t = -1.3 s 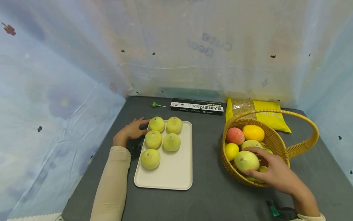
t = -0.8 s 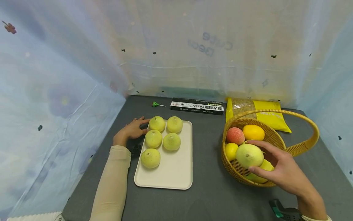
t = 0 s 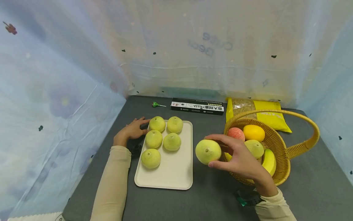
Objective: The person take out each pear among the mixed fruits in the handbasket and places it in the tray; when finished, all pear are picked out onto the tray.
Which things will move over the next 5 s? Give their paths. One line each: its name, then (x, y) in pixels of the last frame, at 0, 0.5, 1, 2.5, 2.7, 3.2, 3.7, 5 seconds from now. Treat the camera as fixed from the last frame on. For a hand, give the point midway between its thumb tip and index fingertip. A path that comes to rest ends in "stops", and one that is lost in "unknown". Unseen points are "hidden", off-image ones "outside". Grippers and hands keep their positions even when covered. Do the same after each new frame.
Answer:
yellow-green pear: (208, 152) (184, 154) (174, 158) (173, 155) stops
right hand: (205, 152) (180, 155) (169, 158) (205, 156) (229, 155) (262, 147) (255, 144) (255, 147)

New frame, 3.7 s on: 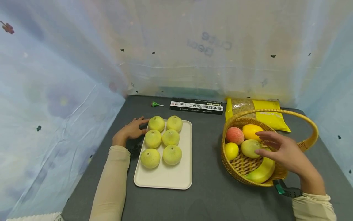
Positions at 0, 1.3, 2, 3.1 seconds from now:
yellow-green pear: (252, 149) (257, 148) (217, 162) hidden
right hand: (254, 144) (254, 147) (215, 162) unknown

